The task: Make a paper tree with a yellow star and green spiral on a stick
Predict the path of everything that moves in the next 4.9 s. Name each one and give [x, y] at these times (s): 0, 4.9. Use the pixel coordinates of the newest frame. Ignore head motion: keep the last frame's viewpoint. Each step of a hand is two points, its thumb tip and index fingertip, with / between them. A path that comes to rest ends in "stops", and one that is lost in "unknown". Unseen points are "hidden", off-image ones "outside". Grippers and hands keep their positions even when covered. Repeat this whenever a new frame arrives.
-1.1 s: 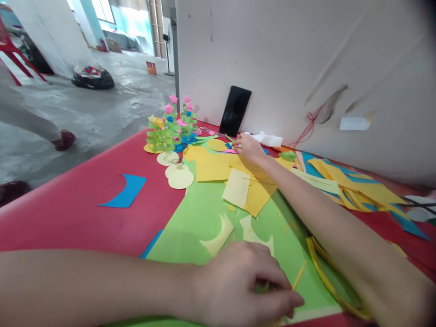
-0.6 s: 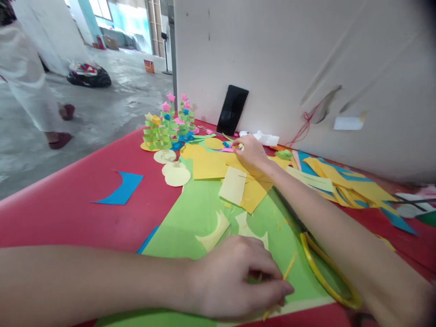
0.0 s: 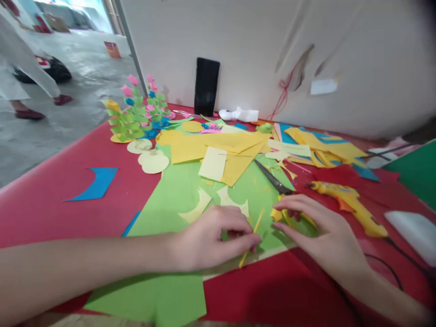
yellow paper star: [277, 214] [265, 229]

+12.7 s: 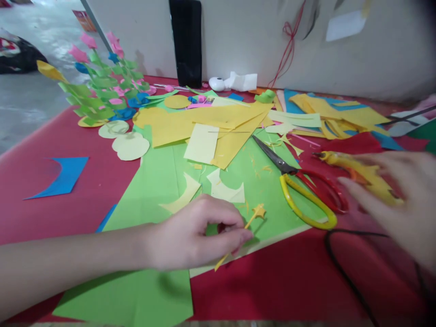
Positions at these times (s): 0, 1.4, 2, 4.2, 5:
yellow paper star: [260, 211] [285, 215] [276, 219] [274, 220] [272, 227]
thin yellow stick: [238, 238] [244, 239] [245, 238] [250, 242] [251, 244]
left hand: [251, 235]/[227, 263] [253, 245]/[226, 265] [253, 243]/[229, 262] [255, 250]/[232, 262] [254, 251]/[232, 269]

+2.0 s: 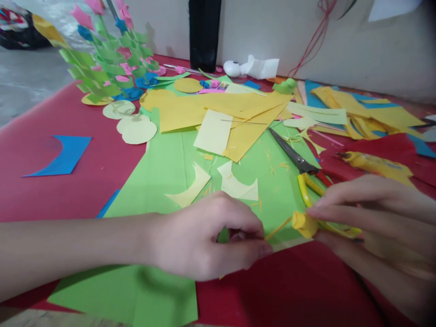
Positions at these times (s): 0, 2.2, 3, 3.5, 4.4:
yellow paper star: [304, 224] [304, 226] [300, 234] [298, 235] [305, 221]
left hand: [270, 247]/[244, 267] [272, 256]/[246, 267] [271, 256]/[246, 275] [264, 253]/[239, 274] [273, 246]/[248, 264]
right hand: [321, 227]/[309, 217] [328, 207]/[307, 198] [306, 241]/[289, 221] [303, 239]/[286, 221] [316, 213]/[295, 205]

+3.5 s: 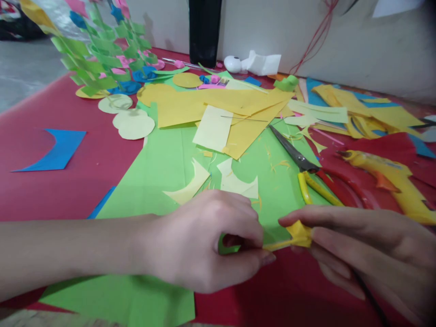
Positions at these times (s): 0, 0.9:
yellow paper star: [300, 234] [306, 220]
thin yellow stick: [267, 248] [269, 235]
left hand: [264, 252]/[239, 274] [274, 246]/[248, 264]
right hand: [304, 238]/[287, 219] [317, 212]/[295, 204]

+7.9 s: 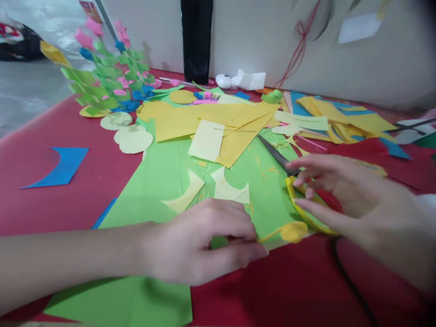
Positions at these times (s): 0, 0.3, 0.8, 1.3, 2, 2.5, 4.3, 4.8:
yellow paper star: [294, 232] [281, 211] [294, 218] [266, 212] [246, 228] [245, 228] [280, 182] [282, 177]
thin yellow stick: [262, 241] [260, 230] [274, 239] [281, 217] [261, 230] [259, 230] [292, 193] [295, 190]
left hand: [266, 254]/[237, 275] [265, 238]/[246, 265] [285, 249]/[269, 267] [264, 247]/[257, 187] [254, 249]/[252, 216] [251, 238]/[251, 222] unknown
right hand: [295, 198]/[291, 169] [277, 215]/[270, 209] [280, 242]/[279, 245] [293, 223]/[286, 223] [275, 237]/[265, 230] [275, 237]/[263, 229] [298, 198]/[291, 198] [298, 194]/[291, 192]

